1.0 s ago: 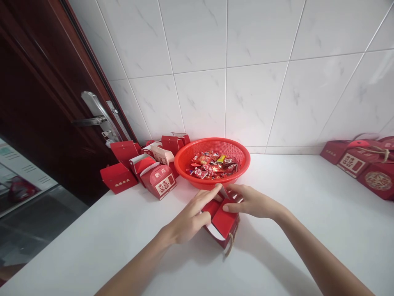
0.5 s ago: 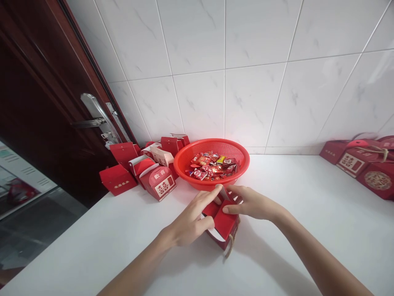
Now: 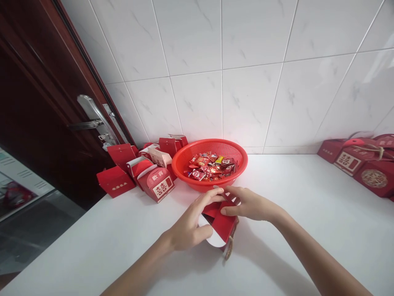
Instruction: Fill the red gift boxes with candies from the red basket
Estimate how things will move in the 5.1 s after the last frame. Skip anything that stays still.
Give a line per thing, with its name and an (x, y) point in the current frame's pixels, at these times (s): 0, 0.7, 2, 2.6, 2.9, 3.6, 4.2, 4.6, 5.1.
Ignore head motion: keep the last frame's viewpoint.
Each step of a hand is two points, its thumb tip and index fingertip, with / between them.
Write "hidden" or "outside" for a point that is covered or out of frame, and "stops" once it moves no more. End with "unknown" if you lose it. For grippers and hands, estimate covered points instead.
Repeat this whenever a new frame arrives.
left hand: (208, 232)/(223, 193) (220, 221)/(221, 195) (217, 213)/(218, 200) (218, 215)/(219, 205) (218, 215)/(219, 204) (219, 216)/(220, 204) (220, 217)/(219, 203) (220, 217)/(217, 201) (200, 215)/(209, 206)
right hand: (221, 211)/(217, 201) (223, 205)/(218, 202) (225, 207)/(221, 206) (221, 205)/(219, 205) (223, 203)/(226, 210) (221, 197)/(221, 204) (230, 212)/(222, 194) (236, 206)/(225, 189) (234, 185)/(228, 174)

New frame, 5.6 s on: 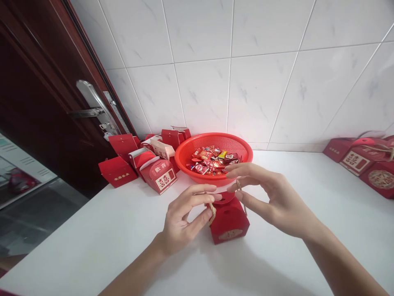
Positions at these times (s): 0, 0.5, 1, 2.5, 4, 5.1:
red gift box with gold rope handles: (228, 219) (228, 220) (229, 223) (231, 219) (235, 208) outside
left hand: (210, 210)/(217, 202) (224, 221)/(223, 197) (228, 221)/(227, 196) (229, 219)/(222, 188) (225, 218)/(214, 182) (222, 216)/(221, 193)
right hand: (238, 192)/(227, 178) (229, 210)/(213, 204) (221, 227)/(206, 209) (238, 194)/(229, 182) (244, 183)/(243, 175) outside

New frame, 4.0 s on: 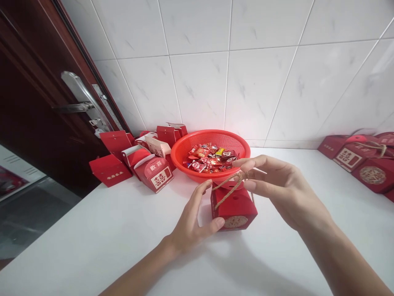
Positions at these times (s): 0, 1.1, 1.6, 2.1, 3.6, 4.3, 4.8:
red gift box with gold rope handles: (233, 207) (386, 191) (384, 197) (367, 199) stops
pinkish-red gift box with cream double-happiness label: (155, 173) (155, 173) (155, 173) (155, 173) (166, 195) (213, 205) (215, 211)
left hand: (222, 217)/(212, 181) (219, 214)/(219, 191) (219, 215)/(221, 194) (219, 219)/(221, 196) (157, 192)/(162, 192) (208, 219)/(221, 218) (208, 234)/(224, 231)
right hand: (243, 182)/(242, 174) (393, 167)/(391, 153) (375, 161)/(372, 164) (359, 154)/(365, 159) (206, 205)/(209, 212) (212, 199)/(214, 184) (220, 205)/(209, 188)

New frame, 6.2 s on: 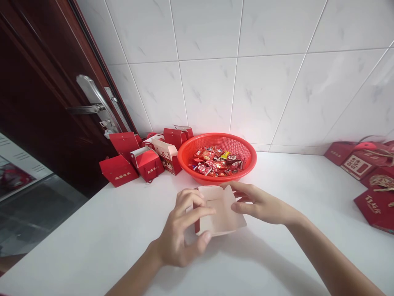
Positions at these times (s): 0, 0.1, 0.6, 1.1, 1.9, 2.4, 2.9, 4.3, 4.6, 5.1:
left hand: (207, 228)/(217, 215) (201, 211)/(209, 208) (194, 221)/(209, 202) (209, 235)/(209, 192) (210, 227)/(210, 199) (204, 175)/(209, 167) unknown
right hand: (232, 206)/(217, 197) (231, 207)/(216, 197) (232, 202)/(216, 191) (220, 230)/(216, 179) (232, 181)/(227, 182) (226, 192)/(233, 205) (225, 197)/(232, 205) stops

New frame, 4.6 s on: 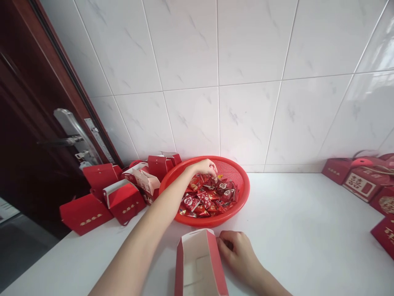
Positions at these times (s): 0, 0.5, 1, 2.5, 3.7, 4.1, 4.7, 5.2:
left hand: (217, 176)/(216, 175) (214, 188)/(212, 187) (227, 181)/(223, 182) (219, 191)/(216, 190) (217, 179)/(218, 175) (216, 188)/(218, 184) (217, 201)/(215, 194) (212, 186)/(209, 185)

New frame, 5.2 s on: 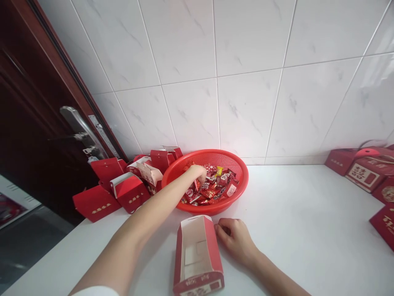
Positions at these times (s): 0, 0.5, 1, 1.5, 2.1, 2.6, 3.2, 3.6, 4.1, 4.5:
left hand: (212, 179)/(209, 177) (214, 172)/(214, 172) (217, 174)/(216, 174) (216, 174)/(207, 172) (198, 167)/(196, 167) (205, 164)/(204, 163) unknown

